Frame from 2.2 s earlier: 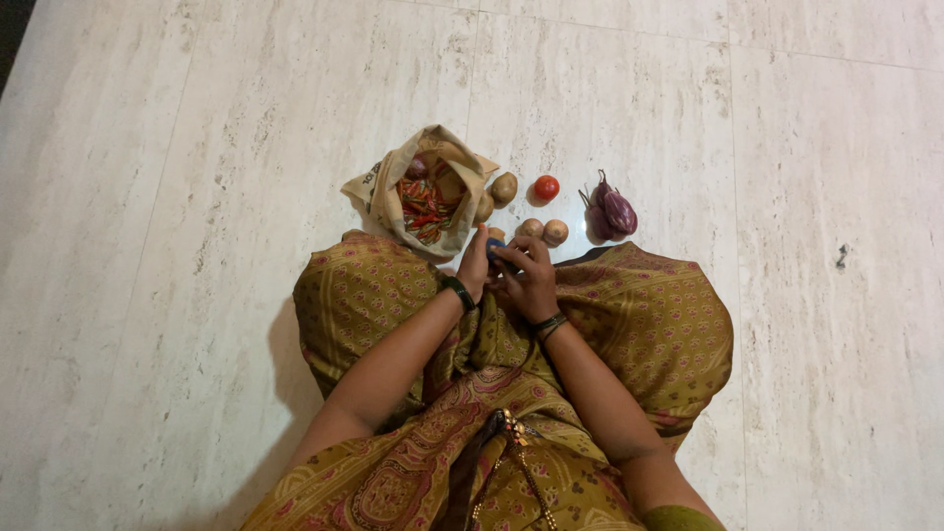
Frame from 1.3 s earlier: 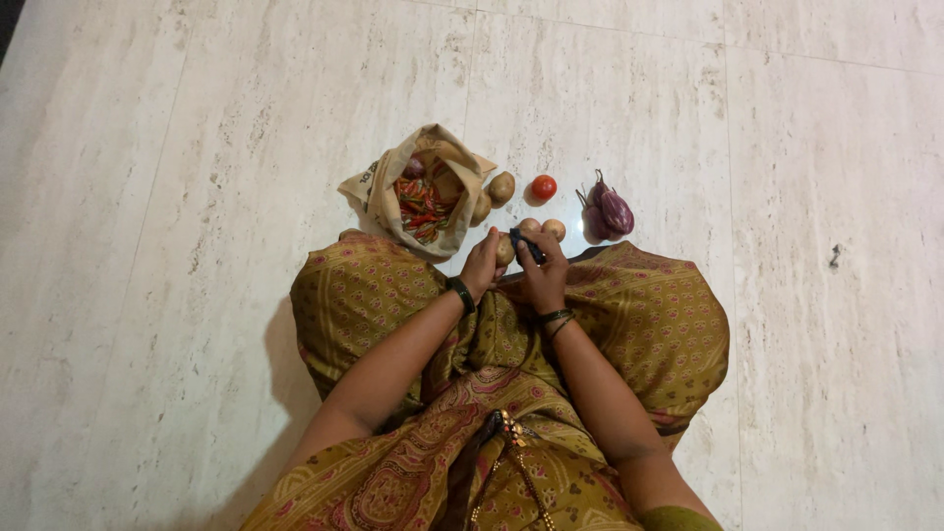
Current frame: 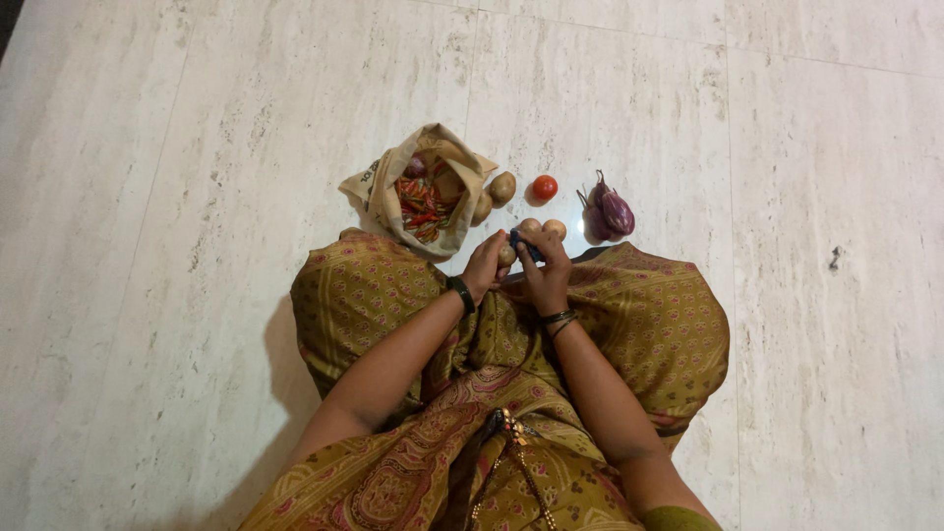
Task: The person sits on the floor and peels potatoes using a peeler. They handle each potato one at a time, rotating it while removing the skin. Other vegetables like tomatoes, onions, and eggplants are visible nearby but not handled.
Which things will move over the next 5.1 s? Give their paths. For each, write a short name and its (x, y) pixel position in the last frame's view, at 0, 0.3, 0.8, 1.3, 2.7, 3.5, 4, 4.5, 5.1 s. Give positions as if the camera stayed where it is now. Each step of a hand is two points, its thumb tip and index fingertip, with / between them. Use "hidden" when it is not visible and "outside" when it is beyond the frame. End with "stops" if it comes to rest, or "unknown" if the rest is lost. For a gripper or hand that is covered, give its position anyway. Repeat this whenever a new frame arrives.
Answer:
blue vegetable peeler: (522, 243) (496, 251) (511, 246) (522, 244) (503, 248) (506, 248) (509, 249) (527, 246) (531, 244)
left hand: (502, 230)/(515, 245) (480, 222)/(499, 236) (493, 230)/(512, 239) (500, 231)/(511, 252) (489, 224)/(507, 227) (490, 226)/(510, 232) (491, 228)/(507, 230) (504, 237)/(521, 239) (503, 233)/(523, 232)
right hand: (520, 246)/(521, 231) (495, 271)/(493, 251) (508, 258)/(508, 241) (518, 246)/(520, 232) (501, 265)/(499, 248) (505, 259)/(505, 244) (502, 263)/(502, 249) (522, 248)/(524, 234) (528, 241)/(528, 231)

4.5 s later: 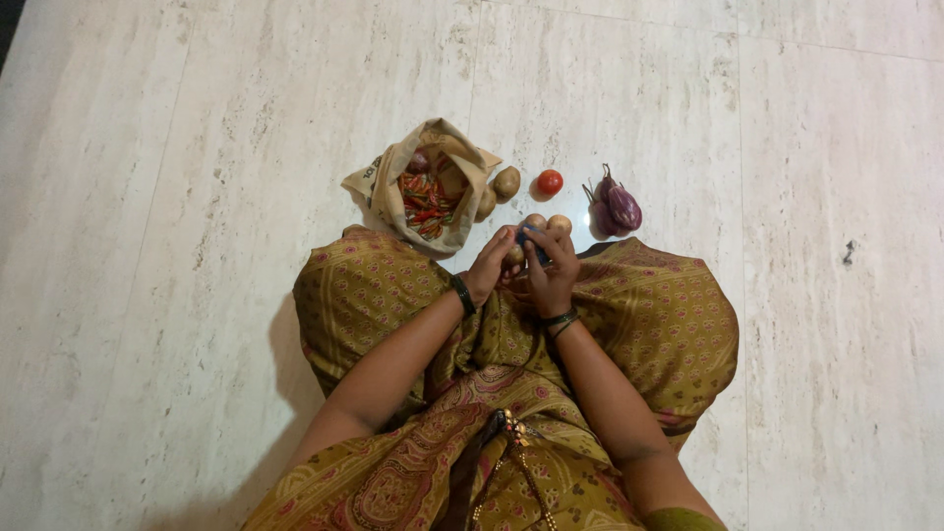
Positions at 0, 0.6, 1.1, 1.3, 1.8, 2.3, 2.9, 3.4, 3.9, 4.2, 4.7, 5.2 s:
blue vegetable peeler: (531, 242) (536, 239) (519, 239) (538, 239) (527, 240) (513, 247) (512, 248) (530, 240) (542, 236) (521, 245) (535, 235) (531, 237)
left hand: (508, 233)/(526, 234) (507, 229)/(528, 228) (497, 223)/(516, 222) (510, 231)/(530, 226) (500, 227)/(515, 237) (490, 223)/(507, 231) (489, 220)/(512, 216) (499, 228)/(521, 227) (506, 229)/(530, 231) (491, 223)/(514, 220) (508, 229)/(532, 229) (503, 228)/(528, 227)
right hand: (526, 243)/(528, 230) (532, 237)/(532, 227) (514, 251)/(514, 236) (534, 235)/(533, 224) (523, 240)/(523, 225) (504, 262)/(497, 245) (499, 264)/(496, 245) (528, 239)/(527, 221) (540, 235)/(538, 219) (510, 257)/(504, 238) (536, 236)/(534, 223) (529, 236)/(528, 217)

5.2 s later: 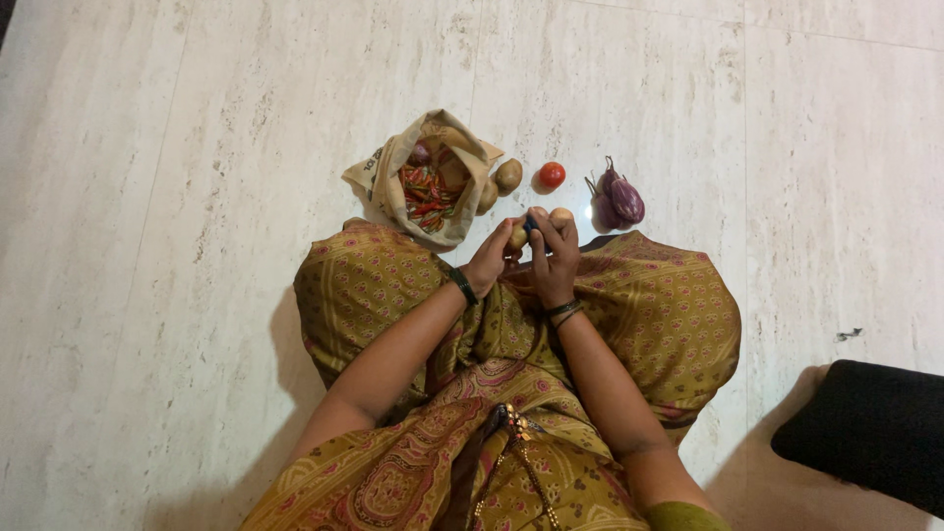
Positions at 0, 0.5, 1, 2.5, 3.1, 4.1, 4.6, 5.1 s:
brown potato: (518, 236) hidden hidden (510, 244) (504, 244) stops
blue vegetable peeler: (535, 230) (518, 237) (519, 235) (528, 236) (524, 238) (513, 243) (526, 237) (518, 241)
left hand: (507, 221)/(532, 220) (499, 217)/(522, 219) (502, 217)/(520, 215) (503, 221)/(523, 224) (482, 206)/(519, 225) (476, 209)/(511, 223) (488, 207)/(515, 233) (494, 215)/(508, 238)
right hand: (533, 229)/(532, 210) (511, 246)/(511, 223) (513, 248)/(512, 224) (529, 234)/(527, 215) (523, 237)/(522, 217) (513, 244)/(512, 225) (526, 232)/(525, 218) (517, 238)/(517, 219)

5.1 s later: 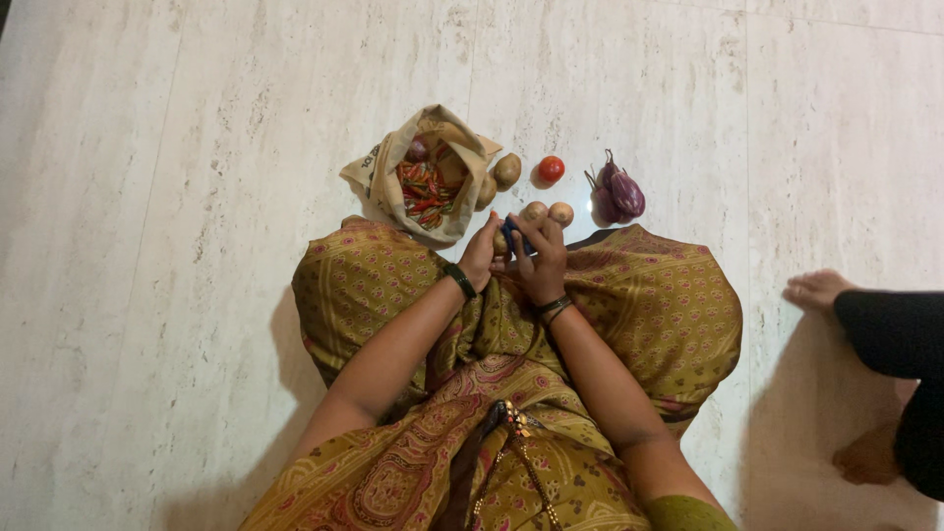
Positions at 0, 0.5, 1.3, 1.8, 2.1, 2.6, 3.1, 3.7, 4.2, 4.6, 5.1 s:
blue vegetable peeler: (516, 237) (501, 247) (521, 235) (512, 243) (520, 240) (526, 232) (512, 243) (536, 239) (499, 249) (511, 235) (519, 235)
left hand: (492, 210)/(507, 233) (483, 206)/(514, 222) (494, 209)/(518, 225) (493, 213)/(519, 224) (491, 207)/(517, 219) (497, 203)/(521, 219) (496, 203)/(520, 216) (495, 209)/(515, 222) (489, 203)/(511, 222) (490, 208)/(501, 213) (497, 213)/(505, 225)
right hand: (516, 234)/(515, 215) (502, 245)/(497, 224) (522, 230)/(524, 217) (516, 238)/(514, 220) (523, 235)/(525, 216) (530, 225)/(528, 211) (511, 246)/(506, 224) (542, 228)/(529, 225) (506, 251)/(503, 229) (519, 238)/(518, 219) (523, 229)/(521, 221)

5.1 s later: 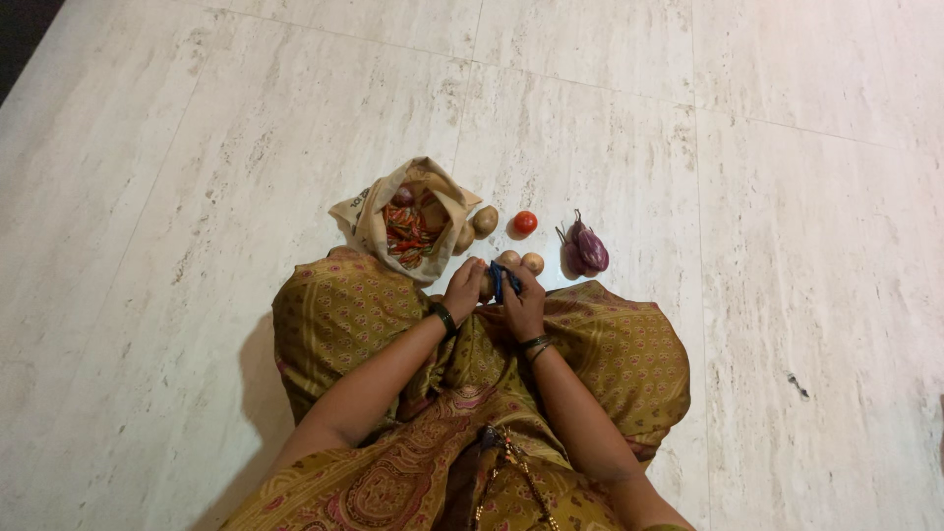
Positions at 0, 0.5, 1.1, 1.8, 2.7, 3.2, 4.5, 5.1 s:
blue vegetable peeler: (500, 280) (498, 281) (482, 289) (489, 283) (498, 276) (490, 282) (501, 280) (501, 279)
right hand: (504, 275)/(502, 267) (501, 279)/(502, 270) (493, 300)/(482, 266) (495, 286)/(491, 263) (501, 281)/(499, 256) (496, 290)/(490, 262) (498, 279)/(498, 260) (497, 276)/(498, 261)

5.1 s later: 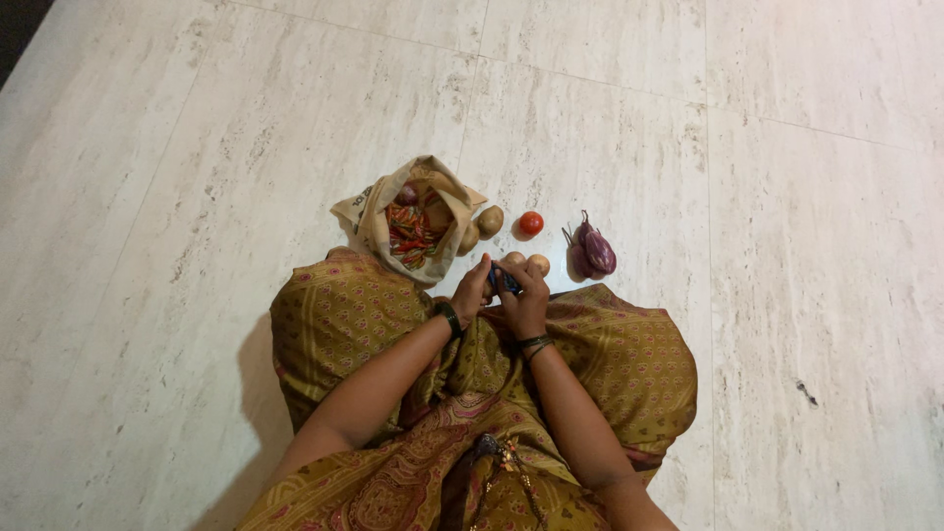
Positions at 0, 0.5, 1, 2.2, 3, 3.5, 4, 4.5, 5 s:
blue vegetable peeler: (503, 279) (495, 285) (487, 293) (481, 300) (503, 283) (494, 289) (484, 295) stops
left hand: (483, 254)/(504, 270) (479, 253)/(501, 266) (473, 249)/(499, 263) (465, 246)/(494, 261) (484, 252)/(501, 276) (477, 253)/(499, 270) (464, 246)/(489, 260) (456, 242)/(479, 259) (464, 240)/(481, 266)
right hand: (499, 275)/(500, 260) (502, 294)/(496, 268) (488, 301)/(484, 273) (481, 305)/(476, 283) (499, 281)/(498, 267) (489, 285)/(489, 270) (484, 299)/(479, 276) (476, 299)/(469, 276) (476, 294)/(472, 272)

